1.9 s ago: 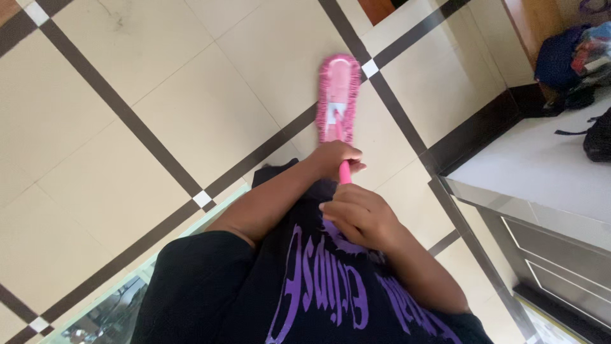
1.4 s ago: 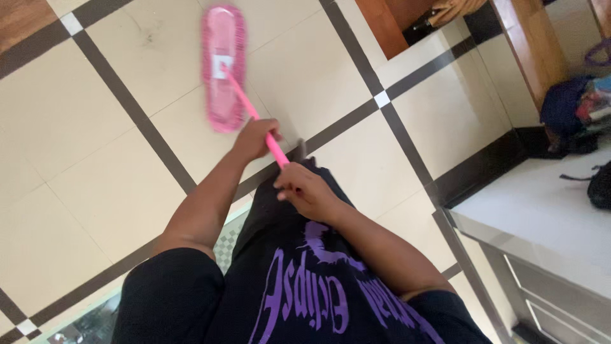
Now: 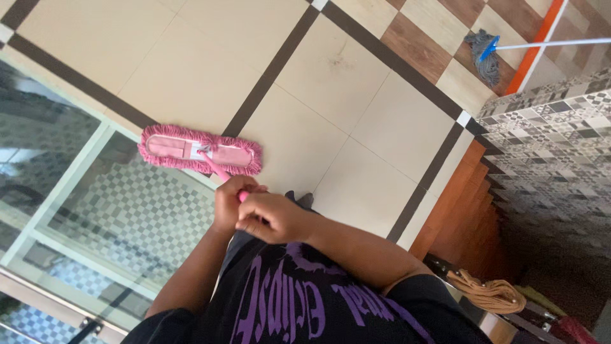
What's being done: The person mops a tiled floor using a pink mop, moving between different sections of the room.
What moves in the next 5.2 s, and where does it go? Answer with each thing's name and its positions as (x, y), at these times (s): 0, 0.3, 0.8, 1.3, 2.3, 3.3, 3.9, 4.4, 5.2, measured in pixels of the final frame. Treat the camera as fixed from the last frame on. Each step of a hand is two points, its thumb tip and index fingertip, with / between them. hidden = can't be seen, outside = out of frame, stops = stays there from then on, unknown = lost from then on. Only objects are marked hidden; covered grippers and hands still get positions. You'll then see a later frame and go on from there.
pink flat mop: (202, 153) (179, 162) (159, 173) (191, 124) outside outside (337, 27) outside outside
left hand: (258, 192)/(256, 184) (264, 209)/(260, 197) (242, 201)/(236, 204) (254, 163)/(244, 164) outside (294, 92)/(300, 90) (265, 137)/(262, 128) (325, 90)/(321, 79) (437, 8)/outside
right hand: (240, 229)/(245, 221) (235, 229)/(241, 222) (203, 252)/(207, 248) (214, 180)/(217, 175) outside (298, 18)/(298, 30) (256, 77)/(244, 101) (333, 35)/(321, 48) outside

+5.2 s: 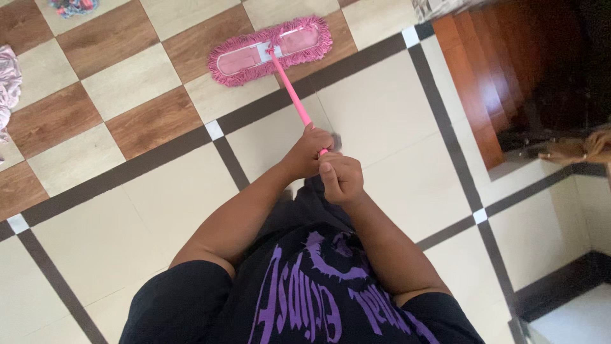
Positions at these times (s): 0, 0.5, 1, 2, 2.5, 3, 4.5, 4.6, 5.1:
pink flat mop: (272, 53) outside outside outside outside outside outside outside outside
left hand: (336, 155)/(325, 153) (357, 45)/(342, 45) outside outside outside outside outside outside outside
right hand: (326, 161)/(329, 179) (356, 25)/(358, 46) outside outside outside outside outside outside outside

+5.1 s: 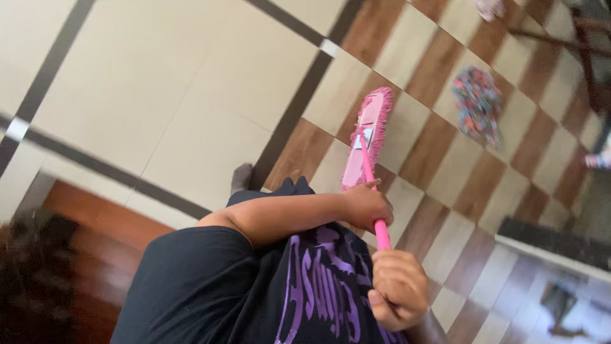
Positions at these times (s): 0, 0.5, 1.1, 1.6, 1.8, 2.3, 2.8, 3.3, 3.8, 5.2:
pink flat mop: (364, 140) (143, 142) (28, 218) (11, 206) (36, 170) (198, 27) (395, 3) (401, 22) (417, 2) outside
left hand: (379, 235)/(377, 228) (295, 180)/(279, 185) (177, 177)/(172, 184) (165, 156)/(164, 163) (187, 136)/(184, 143) (301, 84)/(293, 88) (373, 113)/(367, 108) (361, 126)/(351, 124) (372, 94)/(364, 89) outside
right hand: (371, 286)/(381, 291) (292, 252)/(308, 245) (150, 229)/(160, 216) (129, 206)/(135, 194) (159, 183)/(166, 170) (286, 95)/(307, 98) (356, 105)/(375, 115) (360, 146)/(386, 161) (417, 89)/(429, 106) outside

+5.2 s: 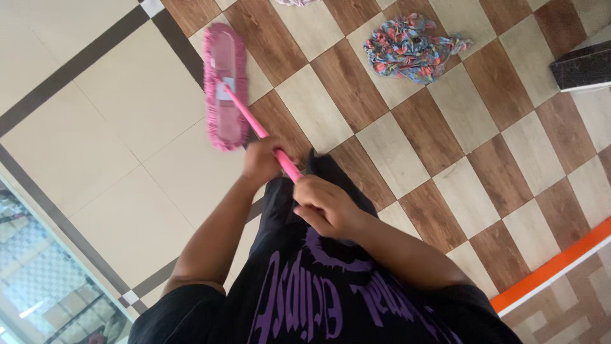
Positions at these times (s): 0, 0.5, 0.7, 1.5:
pink flat mop: (225, 88) (220, 27) (226, 18) (281, 12)
left hand: (293, 157)/(283, 152) (277, 125)/(271, 116) (300, 109)/(294, 106) (268, 76)/(258, 61)
right hand: (297, 211)/(304, 206) (254, 141)/(263, 125) (269, 98)/(298, 106) (240, 72)/(260, 41)

